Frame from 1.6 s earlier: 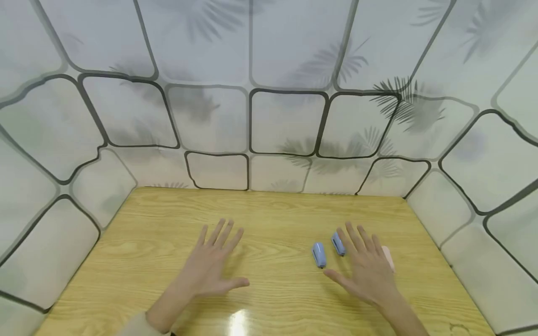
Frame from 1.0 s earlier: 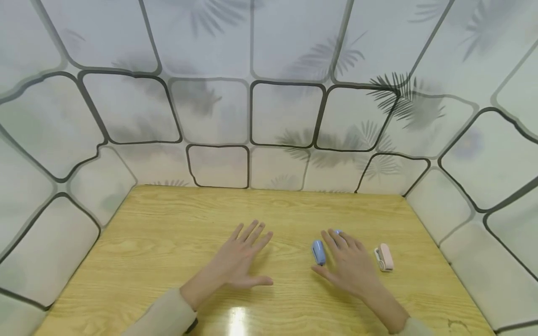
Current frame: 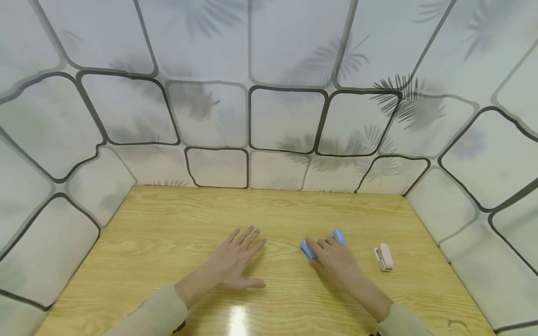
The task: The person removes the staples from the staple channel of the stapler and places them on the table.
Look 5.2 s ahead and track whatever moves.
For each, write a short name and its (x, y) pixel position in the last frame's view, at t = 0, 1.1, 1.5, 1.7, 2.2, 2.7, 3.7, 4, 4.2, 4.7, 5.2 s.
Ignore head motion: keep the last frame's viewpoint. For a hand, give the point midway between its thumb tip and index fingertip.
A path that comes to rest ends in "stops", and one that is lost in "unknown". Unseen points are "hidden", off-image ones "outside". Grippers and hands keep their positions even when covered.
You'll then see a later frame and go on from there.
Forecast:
small blue stapler: (308, 250) (265, 252) (259, 253) (259, 252) (256, 253) (256, 252) (258, 251) (258, 250) (258, 250) (252, 247) (248, 245)
left hand: (266, 261) (258, 256) (254, 254) (253, 255) (253, 255) (252, 255) (253, 255) (251, 258) (250, 258) (243, 257) (237, 257)
right hand: (307, 251) (269, 252) (262, 251) (261, 251) (257, 251) (259, 251) (259, 251) (261, 247) (262, 244) (257, 238) (254, 234)

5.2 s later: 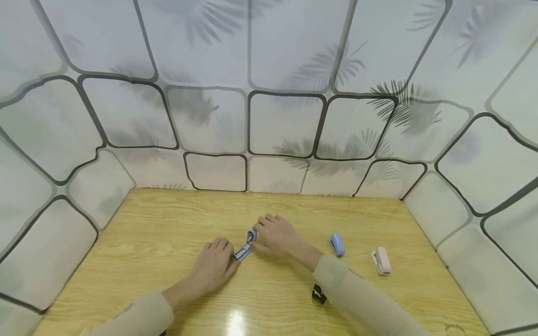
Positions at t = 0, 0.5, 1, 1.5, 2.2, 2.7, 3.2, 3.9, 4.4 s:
right hand: (253, 236) (257, 237) (260, 233) (255, 238) (244, 248) (241, 251) (240, 252) (242, 250) (245, 256)

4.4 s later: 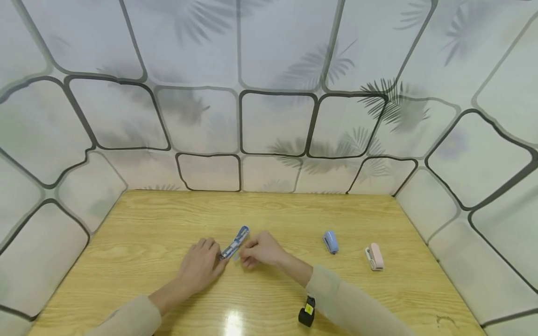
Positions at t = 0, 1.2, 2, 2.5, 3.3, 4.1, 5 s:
small blue stapler: (331, 242) (331, 242) (331, 242) (329, 240) (326, 238) (310, 244) (284, 257)
silver strip of staples: (239, 258) (232, 266) (232, 266) (232, 266) (232, 266) hidden hidden
left hand: (223, 259) (218, 259) (218, 258) (218, 258) (218, 258) (235, 254) (262, 265)
right hand: (240, 256) (262, 247) (318, 235) (332, 236) (330, 239) (313, 246) (287, 256)

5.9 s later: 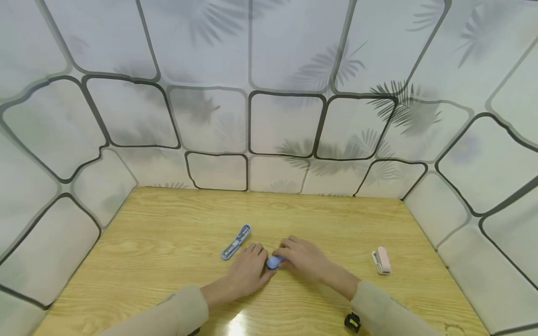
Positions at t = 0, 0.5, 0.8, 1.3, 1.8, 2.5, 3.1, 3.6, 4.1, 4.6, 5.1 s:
right hand: (276, 261) (275, 262) (274, 262) (274, 260) (277, 256) (282, 245) (284, 242) (287, 237) (288, 237) (282, 247) (271, 257)

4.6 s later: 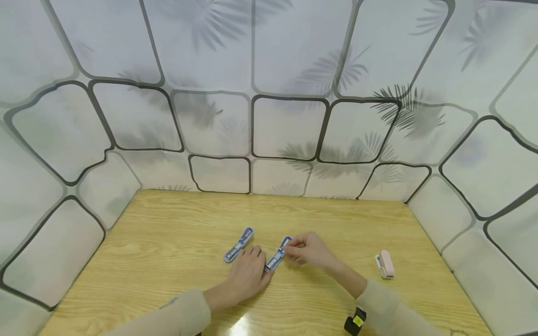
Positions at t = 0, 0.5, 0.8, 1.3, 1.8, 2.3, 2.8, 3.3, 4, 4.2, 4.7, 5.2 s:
right hand: (284, 250) (274, 260) (273, 261) (272, 263) (276, 260) (282, 267) (278, 267) (288, 257) (342, 245) (356, 247) (383, 253) (387, 263)

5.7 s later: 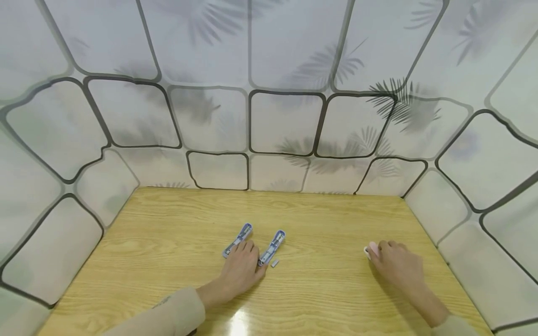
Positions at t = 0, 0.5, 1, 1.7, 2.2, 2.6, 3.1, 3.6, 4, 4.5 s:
small pink stapler: (372, 250) (356, 251) (343, 254) (318, 261) (308, 265) (307, 267) (308, 267) (308, 266) (311, 264) (313, 262)
left hand: (261, 264) (261, 264) (266, 256) (297, 269) (299, 270) stops
right hand: (375, 252) (360, 250) (345, 254) (318, 259) (309, 263) (309, 264) (310, 266) (310, 262) (314, 256) (318, 252)

